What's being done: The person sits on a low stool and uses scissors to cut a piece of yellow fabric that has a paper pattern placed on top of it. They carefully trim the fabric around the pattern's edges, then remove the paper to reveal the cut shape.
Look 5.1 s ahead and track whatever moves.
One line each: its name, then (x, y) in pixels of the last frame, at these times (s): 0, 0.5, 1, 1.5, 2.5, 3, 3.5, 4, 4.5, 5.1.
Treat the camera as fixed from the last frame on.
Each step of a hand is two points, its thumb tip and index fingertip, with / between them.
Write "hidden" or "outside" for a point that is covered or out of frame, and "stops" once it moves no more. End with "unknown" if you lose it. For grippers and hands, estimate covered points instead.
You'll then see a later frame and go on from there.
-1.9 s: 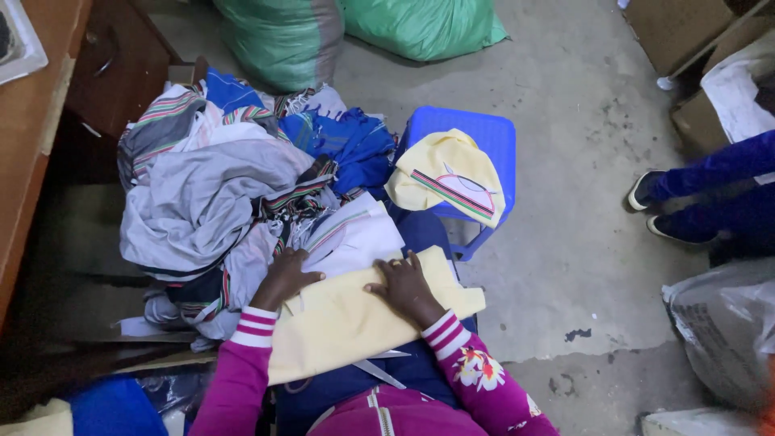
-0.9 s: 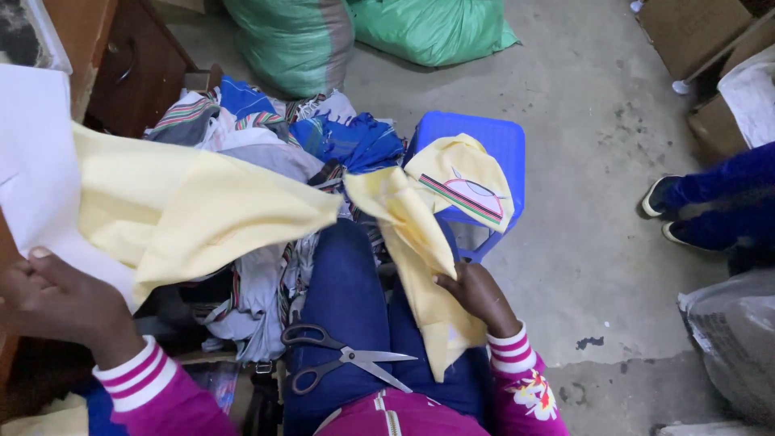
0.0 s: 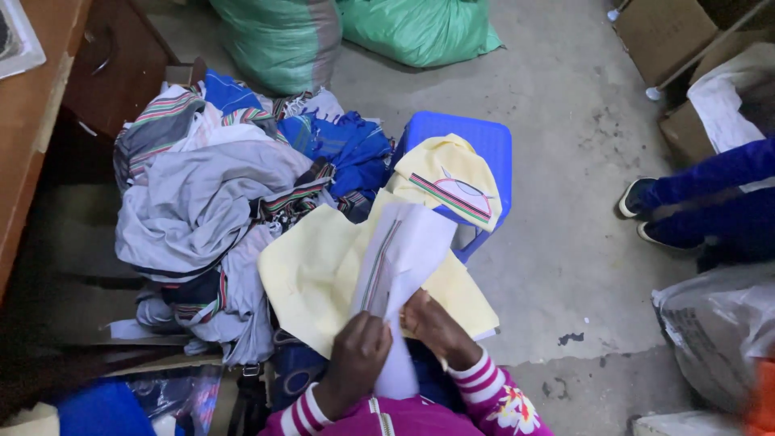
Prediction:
embroidered yellow fabric piece: (339, 279) (343, 277) (348, 283) (360, 303) (384, 307) (396, 309) stops
white pattern paper sheet: (400, 272) (400, 287) (389, 286) (402, 337) (375, 269) (398, 277) stops
white paper strip: hidden hidden hidden (318, 291) (298, 270) (370, 294) (372, 312) (382, 271) (385, 275) (376, 269)
left hand: (379, 320)/(372, 335) (358, 297)/(356, 304) (331, 292)/(329, 302) (188, 279)/(189, 291) (295, 272)/(302, 286) (340, 298)/(341, 285) (349, 314)/(358, 305) (330, 284)/(334, 280) (336, 296)/(332, 285) (351, 300)/(354, 299)
right hand: (431, 287)/(384, 284) (389, 298)/(381, 265) (388, 303)/(386, 295) (377, 314)/(380, 308) (388, 291)/(377, 247) (392, 310)/(392, 295) (357, 326)/(348, 308) (456, 280)/(467, 291) (454, 257)/(451, 242) (365, 295)/(357, 287)

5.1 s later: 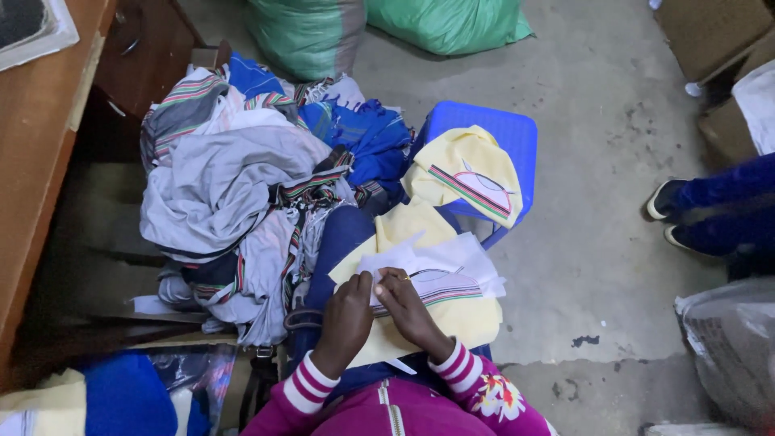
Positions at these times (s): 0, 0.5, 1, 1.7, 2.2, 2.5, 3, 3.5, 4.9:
black-handled scissors: (317, 327) (317, 327) (317, 327) (317, 327) (317, 327) (317, 327) (325, 341) (326, 337) (378, 325)
embroidered yellow fabric piece: (418, 303) (418, 303) (418, 303) (404, 310) (410, 308) (410, 306) (394, 308) (398, 306) (430, 290)
white pattern paper sheet: (442, 276) (442, 276) (442, 276) (403, 278) (414, 276) (420, 271) (397, 278) (399, 273) (455, 261)
white paper strip: (394, 260) (393, 295) hidden hidden hidden hidden hidden hidden hidden
left hand: (366, 290)/(369, 288) (380, 293)/(391, 269) (428, 320)/(404, 268) (328, 287)/(325, 290) (365, 281)/(355, 288) (332, 305)/(324, 317) (322, 383)/(319, 364) (313, 372)/(309, 350) (374, 369)/(374, 376)
right hand: (381, 285)/(373, 277) (389, 287)/(394, 285) (413, 270)/(381, 285) (377, 307)/(381, 312) (347, 312)/(363, 314) (373, 292)/(370, 305) (372, 288)/(393, 306) (379, 293)/(401, 308) (393, 259)/(413, 276)

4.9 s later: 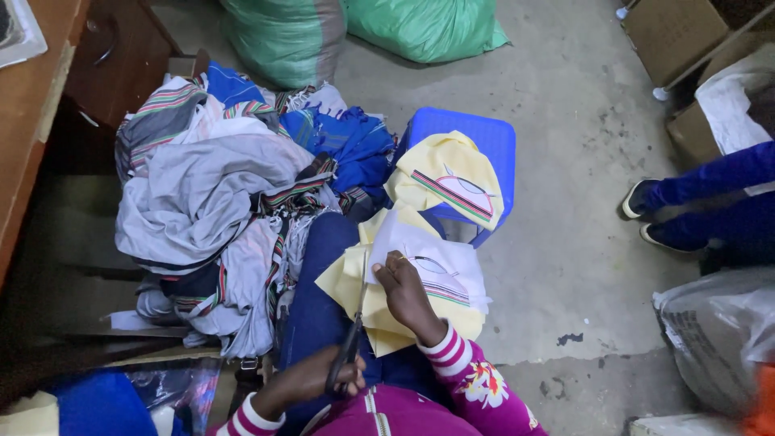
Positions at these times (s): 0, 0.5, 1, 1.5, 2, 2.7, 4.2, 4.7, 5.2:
black-handled scissors: (356, 327) (370, 313) (336, 329) (236, 302) (292, 305) (310, 301) (330, 253) (313, 274) (318, 291)
embroidered yellow fabric piece: (409, 291) (408, 291) (407, 300) (402, 304) (404, 302) (426, 191) (397, 267) (403, 280) (406, 282)
white pattern paper sheet: (430, 260) (429, 259) (433, 265) (398, 271) (397, 272) (452, 195) (427, 289) (440, 281) (445, 278)
left hand: (362, 374)/(362, 381) (377, 362)/(382, 365) (320, 376)/(312, 384) (219, 364)/(230, 350) (277, 359)/(274, 338) (320, 358)/(322, 336) (386, 296)/(387, 291) (266, 304)/(276, 254) (263, 293)/(276, 285)
right hand: (376, 262)/(397, 279) (378, 273)/(401, 292) (391, 274)/(402, 293) (404, 283)/(398, 288) (489, 286)/(473, 266) (496, 258)/(500, 257) (405, 293)/(418, 315) (397, 303)/(425, 315) (402, 323)/(418, 334)

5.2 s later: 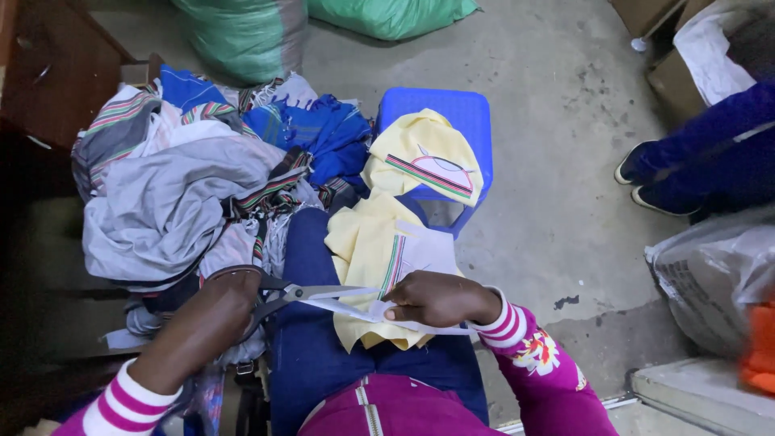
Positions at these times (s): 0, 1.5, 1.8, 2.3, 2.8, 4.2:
black-handled scissors: (293, 293) (284, 304) (285, 364) (330, 376) (320, 343) (320, 343)
white pattern paper sheet: (424, 264) (424, 260) (423, 262) (411, 258) (413, 265) (402, 261)
left hand: (244, 299)/(257, 290) (233, 335)/(252, 321) (263, 375)/(257, 357) (314, 392)/(322, 377) (356, 299)/(368, 309) (370, 318)/(350, 332)
right hand: (385, 314)/(404, 322) (393, 302)/(387, 298) (392, 298)/(401, 307) (381, 280)/(409, 298) (373, 300)/(362, 302) (418, 279)/(409, 298)

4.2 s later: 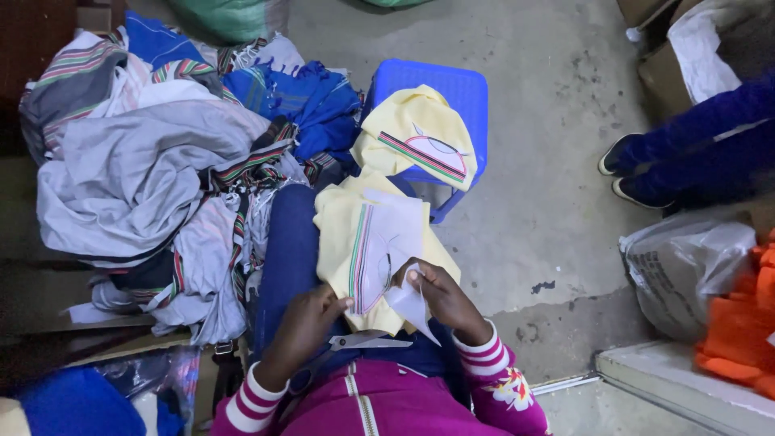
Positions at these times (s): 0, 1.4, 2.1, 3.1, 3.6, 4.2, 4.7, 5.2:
embroidered yellow fabric piece: (363, 266) (368, 260) (361, 272) (356, 285) (338, 292) (345, 298) stops
white pattern paper sheet: (394, 248) (396, 246) (398, 256) (411, 252) (407, 255) (413, 260) (395, 272) (385, 263)
left hand: (355, 305)/(334, 318) (385, 312)/(391, 307) (346, 314)/(352, 302) (341, 362)/(341, 345) (293, 359)/(330, 326) (372, 250)/(381, 220) (389, 252)/(390, 248) (377, 246)/(378, 243)
right hand: (410, 268)/(398, 286) (398, 307)/(396, 297) (442, 272)/(445, 276) (453, 275)/(443, 262) (486, 247)/(478, 226) (418, 280)/(408, 265) (405, 270)/(403, 254) (399, 275)/(386, 254)

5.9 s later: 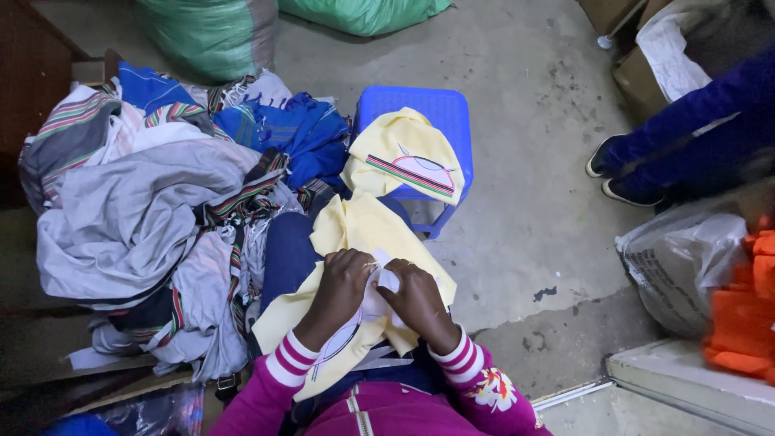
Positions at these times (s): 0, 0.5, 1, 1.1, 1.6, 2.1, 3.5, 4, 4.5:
embroidered yellow fabric piece: (333, 327) (339, 327) (342, 325) (343, 325) (354, 319) (343, 317) (345, 331) (342, 336) (349, 325)
white pattern paper sheet: (380, 285) (386, 287) (392, 291) (389, 289) (393, 288) (396, 292) (383, 313) (383, 309) (421, 293)
left hand: (372, 268)/(373, 264) (355, 258)/(350, 258) (372, 279)/(356, 249) (376, 293)/(359, 259) (368, 274)/(369, 285) (351, 263)/(344, 288) (364, 310)/(364, 300) (370, 306)/(365, 298) (372, 315)/(363, 318)
right hand: (378, 288)/(382, 273) (386, 297)/(371, 287) (375, 294)/(374, 285) (372, 287)/(370, 283) (378, 280)/(371, 277) (386, 283)/(383, 280) (402, 323)/(372, 304) (393, 318)/(373, 303) (405, 273)/(400, 271)

